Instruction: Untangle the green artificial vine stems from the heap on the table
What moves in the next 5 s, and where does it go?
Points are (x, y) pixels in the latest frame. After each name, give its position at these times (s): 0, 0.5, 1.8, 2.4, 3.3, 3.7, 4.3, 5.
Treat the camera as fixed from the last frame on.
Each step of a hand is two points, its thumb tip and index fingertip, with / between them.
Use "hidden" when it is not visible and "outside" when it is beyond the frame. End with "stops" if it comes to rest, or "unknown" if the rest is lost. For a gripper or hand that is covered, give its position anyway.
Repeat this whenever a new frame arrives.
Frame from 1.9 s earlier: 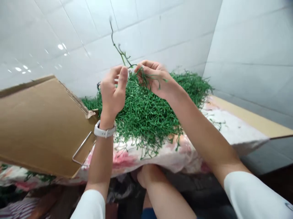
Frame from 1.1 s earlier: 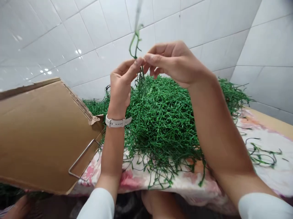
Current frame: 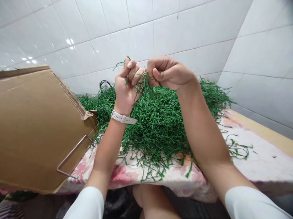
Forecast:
green branched vine stem: (135, 73) (123, 62) (122, 78) (124, 65) (118, 80) (119, 67) (125, 80) (116, 70)
left hand: (122, 50)/(137, 69) (108, 33)/(129, 63) (113, 48)/(117, 62) (120, 45)/(130, 65) (106, 39)/(107, 59) (113, 42)/(120, 61) (107, 48)/(107, 61) (99, 44)/(107, 61)
right hand: (151, 71)/(156, 79) (141, 58)/(144, 69) (147, 47)/(152, 47) (135, 85)/(137, 80) (150, 32)/(157, 44) (141, 49)/(145, 62) (142, 72)/(151, 86) (149, 80)/(151, 66)

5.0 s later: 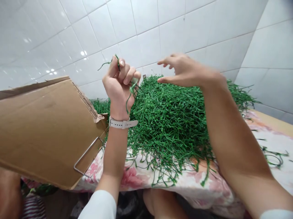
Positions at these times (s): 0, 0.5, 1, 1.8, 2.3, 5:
green branched vine stem: (126, 76) (125, 70) (133, 57) (125, 67) (124, 68) (149, 67)
left hand: (111, 55)/(119, 69) (116, 56)/(122, 67) (136, 38)/(146, 74) (119, 46)/(129, 67) (109, 53)/(117, 63) (174, 79)/(162, 84)
right hand: (157, 83)/(158, 69) (133, 84)/(141, 85) (150, 64)/(158, 80) (143, 83)/(153, 85) (139, 92)/(139, 80) (163, 53)/(167, 63)

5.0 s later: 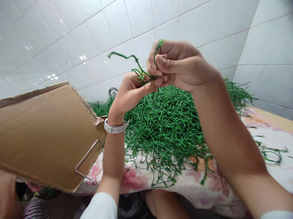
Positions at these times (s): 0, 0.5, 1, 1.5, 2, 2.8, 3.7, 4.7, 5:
green branched vine stem: (141, 72) (133, 71) (132, 74) (126, 73) (118, 76) (113, 66) (136, 79) (123, 69) (124, 69)
left hand: (166, 82)/(155, 86) (151, 72)/(144, 84) (129, 59)/(139, 80) (148, 68)/(144, 72) (112, 54)/(125, 67) (121, 59)/(132, 60) (119, 64)/(123, 80) (108, 58)/(121, 67) (114, 55)/(129, 69)
right hand: (151, 60)/(158, 67) (157, 56)/(164, 64) (164, 30)/(170, 49) (155, 55)/(161, 60) (142, 88)/(147, 89) (134, 84)/(142, 88) (163, 37)/(158, 70) (142, 90)/(158, 97) (143, 85)/(159, 93)

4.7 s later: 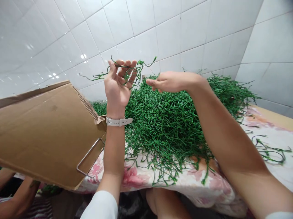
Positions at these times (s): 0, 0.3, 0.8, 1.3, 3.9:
green branched vine stem: (124, 68) (125, 68) (137, 79) (126, 70) (117, 67)
left hand: (108, 57)/(122, 65) (115, 54)/(130, 68) (126, 59)/(131, 81) (126, 55)/(132, 82) (115, 53)/(126, 74)
right hand: (143, 89)/(159, 96) (144, 84)/(161, 92) (153, 55)/(165, 76) (148, 76)/(167, 84) unknown

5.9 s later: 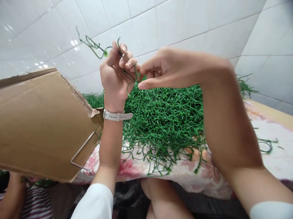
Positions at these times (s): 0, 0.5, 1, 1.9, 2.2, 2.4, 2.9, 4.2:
green branched vine stem: (114, 54) (137, 46) (127, 47) (98, 46) (104, 57) (96, 55) (94, 62) hidden
left hand: (110, 34)/(123, 51) (149, 41)/(144, 78) (125, 41)/(131, 72) (93, 21)/(119, 55) (96, 29)/(117, 51) (98, 28)/(112, 53) (112, 52)/(128, 84) (125, 33)/(138, 38)
right hand: (139, 88)/(154, 85) (142, 103)/(164, 96) (143, 104)/(153, 110) (146, 84)/(148, 84) (130, 90)/(140, 91) (133, 89)/(146, 91) (160, 113)/(167, 113) (141, 51)/(155, 55)

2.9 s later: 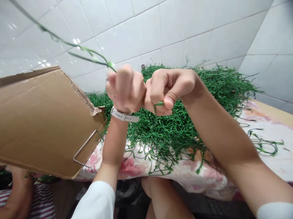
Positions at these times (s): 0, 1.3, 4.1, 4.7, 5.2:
green vine stem with budded sprigs: hidden (128, 34) (113, 52) (129, 51) (173, 29)
left hand: (115, 50)/(131, 83) (130, 31)/(142, 35) (99, 43)/(100, 44) (133, 66)/(124, 53) (116, 86)/(113, 80)
right hand: (165, 111)/(171, 112) (145, 49)/(159, 54) unknown

